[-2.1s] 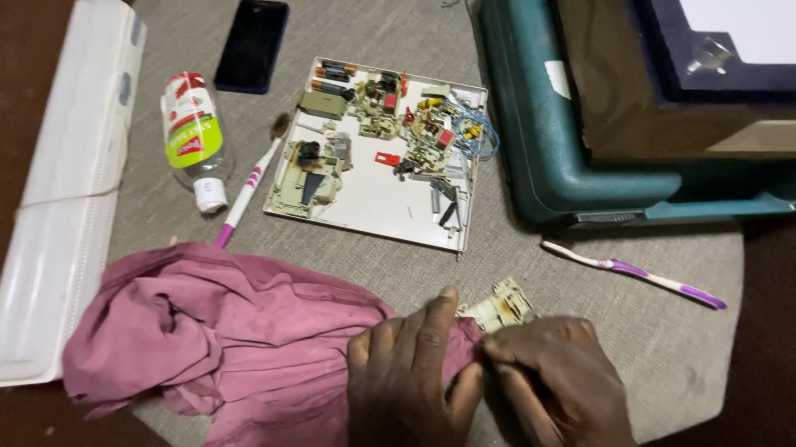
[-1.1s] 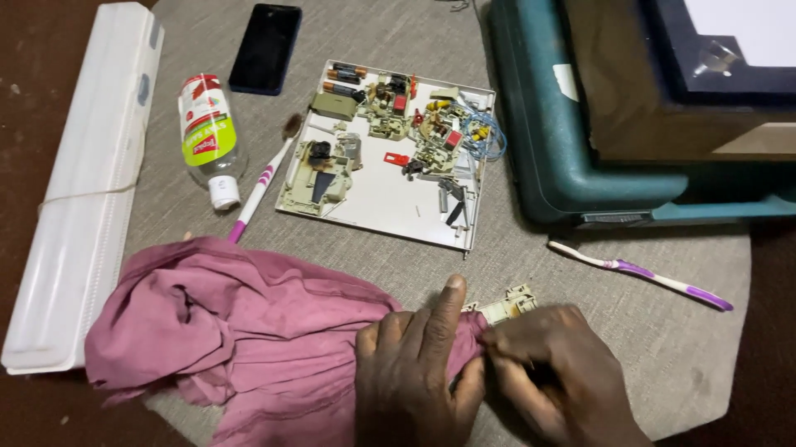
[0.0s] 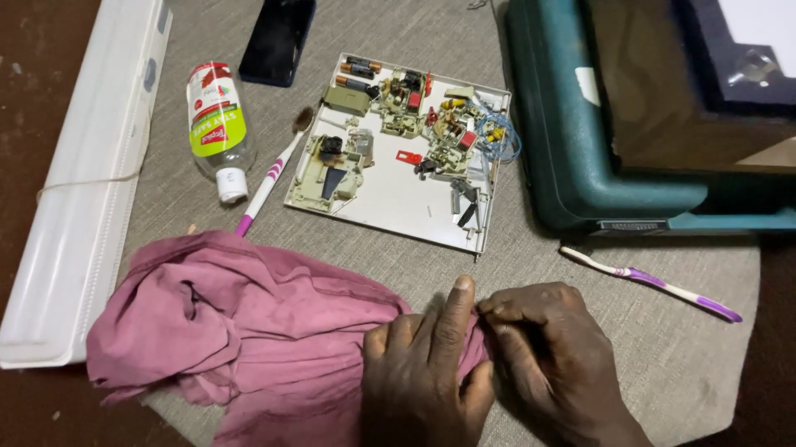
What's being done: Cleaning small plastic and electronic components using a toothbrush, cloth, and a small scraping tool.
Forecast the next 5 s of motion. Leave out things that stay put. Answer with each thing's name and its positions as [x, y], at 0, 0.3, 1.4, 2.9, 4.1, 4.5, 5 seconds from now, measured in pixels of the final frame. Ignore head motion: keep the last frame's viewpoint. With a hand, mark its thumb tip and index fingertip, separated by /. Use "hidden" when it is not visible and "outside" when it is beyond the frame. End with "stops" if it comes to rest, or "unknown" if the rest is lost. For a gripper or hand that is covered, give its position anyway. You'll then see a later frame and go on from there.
pink cloth: [264, 325] [266, 323] [282, 343] [280, 350] stops
left hand: [493, 365]/[462, 282] [494, 364]/[465, 283] [513, 406]/[468, 340] [488, 420]/[451, 325] stops
right hand: [501, 322]/[497, 315] [499, 322]/[496, 317] [524, 334]/[506, 321] [500, 385]/[479, 373] [528, 382]/[513, 374] [531, 383]/[515, 372] [518, 381]/[504, 381]

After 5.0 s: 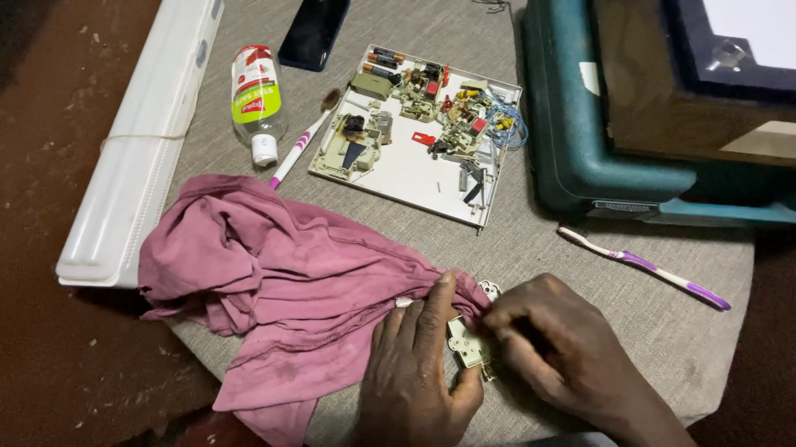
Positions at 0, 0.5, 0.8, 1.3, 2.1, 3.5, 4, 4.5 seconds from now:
right hand: [503, 326]/[491, 327] [510, 330]/[498, 324] [505, 332]/[491, 334] [497, 319]/[484, 312] [484, 349]/[472, 344] [484, 355]/[467, 345] [479, 347]/[467, 336] [535, 325]/[527, 318]

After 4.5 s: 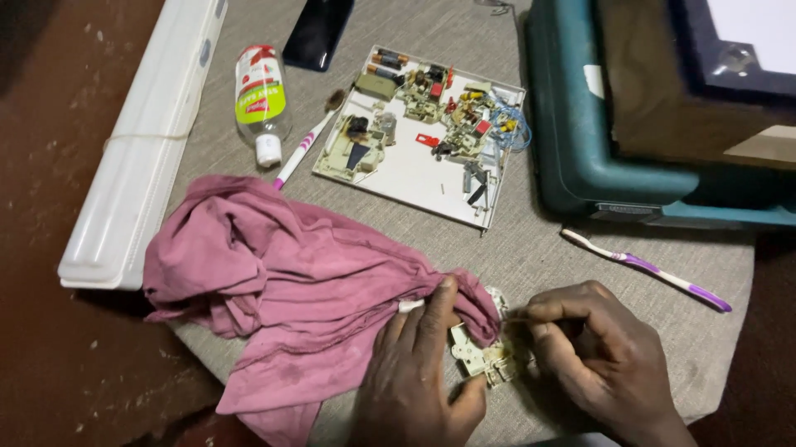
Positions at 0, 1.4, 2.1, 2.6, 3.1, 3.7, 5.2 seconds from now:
pink cloth: [294, 286] [312, 312] [308, 315] [301, 313] [299, 310] [299, 308] [297, 301]
cream plastic breaker casing: [483, 343] [501, 323] [495, 325] [494, 322] [491, 317] [493, 331] [487, 335]
thin metal scraping tool: [517, 319] hidden hidden [527, 330] [521, 326] [528, 310] [494, 275]
left hand: [471, 386]/[444, 280] [504, 364]/[508, 360] [500, 362]/[501, 364] [494, 338]/[496, 337] [489, 337]/[496, 329] [486, 327]/[482, 318] [470, 314]/[469, 281]
right hand: [540, 328]/[532, 321] [550, 360]/[543, 354] [546, 345]/[537, 328] [536, 350]/[535, 329] [532, 344]/[526, 326] [525, 322]/[543, 286] [498, 291]/[502, 283]

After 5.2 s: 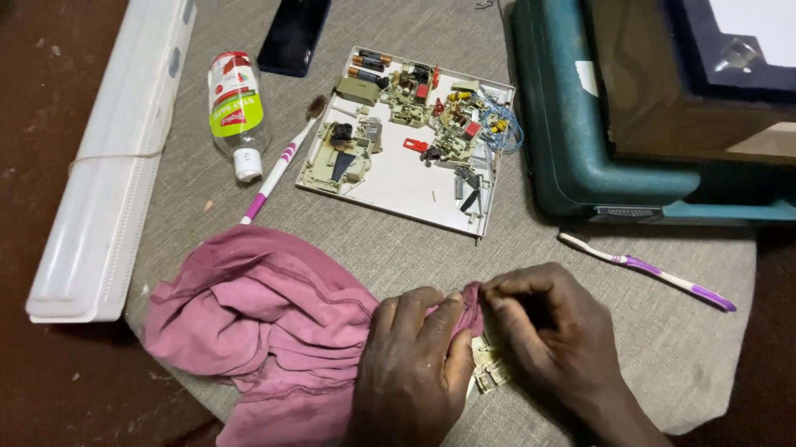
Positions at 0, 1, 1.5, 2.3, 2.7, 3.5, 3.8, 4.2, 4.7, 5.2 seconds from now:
pink cloth: [281, 328] [297, 339] [299, 341] [294, 339] stops
cream plastic breaker casing: [483, 354] [448, 369] [454, 349] [444, 348] [443, 348] [458, 366] stops
thin metal scraping tool: [488, 288] [493, 342] [509, 305] [500, 315] [502, 317] [507, 320] [507, 321] [488, 329] [496, 323] [503, 317]
left hand: [464, 331]/[461, 297] [480, 391]/[452, 360] [491, 359]/[443, 332] [479, 363]/[436, 300] [475, 367]/[433, 302] [475, 337]/[456, 308] [472, 335]/[467, 313] [471, 337]/[465, 312] [474, 341]/[461, 316] [462, 326]/[448, 319]
right hand: [492, 304]/[497, 296] [509, 346]/[518, 339] [507, 313]/[518, 303] [500, 330]/[500, 302] [497, 325]/[496, 302] [518, 323]/[518, 295] [502, 331]/[497, 308] [501, 335]/[496, 318] [505, 332]/[497, 315] [520, 321]/[527, 307]

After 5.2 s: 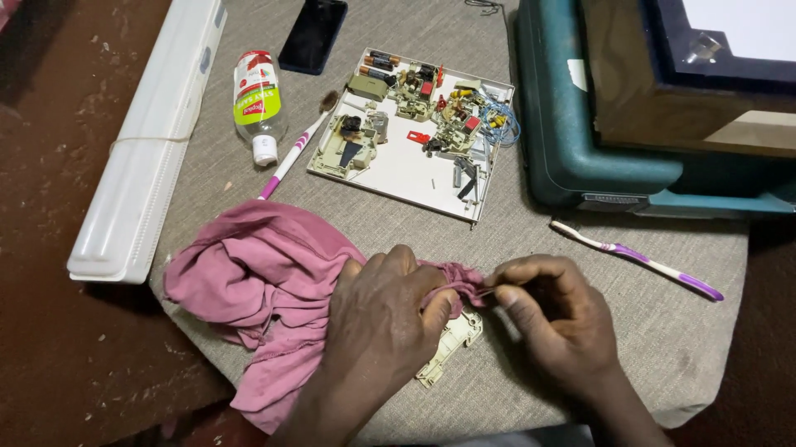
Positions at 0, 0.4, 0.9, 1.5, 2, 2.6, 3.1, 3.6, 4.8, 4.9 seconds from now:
pink cloth: [294, 298] [292, 297] [291, 296] [288, 295] [288, 281] [304, 293] stops
thin metal scraping tool: [488, 291] [473, 298] [464, 298] [492, 288] [491, 291] [470, 298] [472, 303] [475, 308] [477, 333] [475, 332]
left hand: [449, 298]/[438, 293] [447, 303]/[439, 295] [439, 296]/[435, 297] [438, 277]/[438, 280] [439, 249]/[441, 232] [481, 365]/[453, 297] [458, 357]/[445, 282] stops
right hand: [503, 295]/[510, 281] [491, 302]/[491, 288] [481, 307]/[475, 293] [507, 295]/[512, 276] [507, 297]/[511, 276] [485, 305]/[481, 294] [471, 307]/[470, 305] [490, 315]/[485, 304] [499, 335]/[495, 327] [494, 337]/[491, 327]

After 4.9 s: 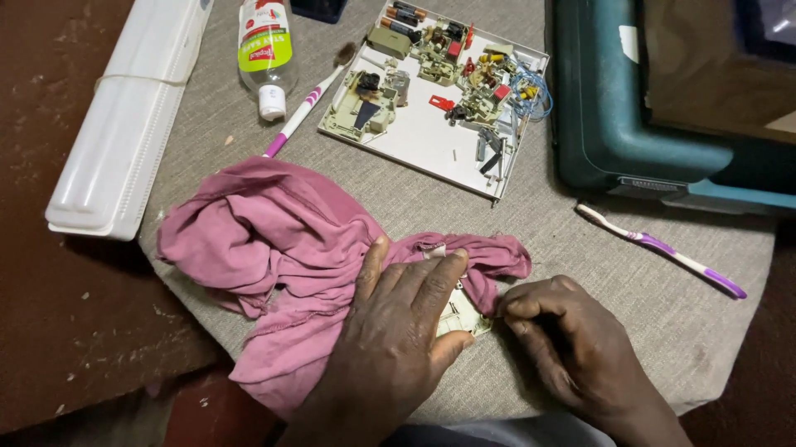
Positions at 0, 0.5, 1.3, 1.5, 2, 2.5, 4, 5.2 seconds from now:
thin metal scraping tool: [496, 317] hidden hidden hidden [526, 280] [529, 294] [474, 329] [477, 319]
right hand: [516, 323]/[514, 313] [507, 319]/[504, 316] [508, 327]/[503, 323] [501, 318]/[501, 319] [534, 289]/[538, 272] [533, 307]/[531, 287] [496, 324]/[487, 322] [500, 317]/[496, 307]

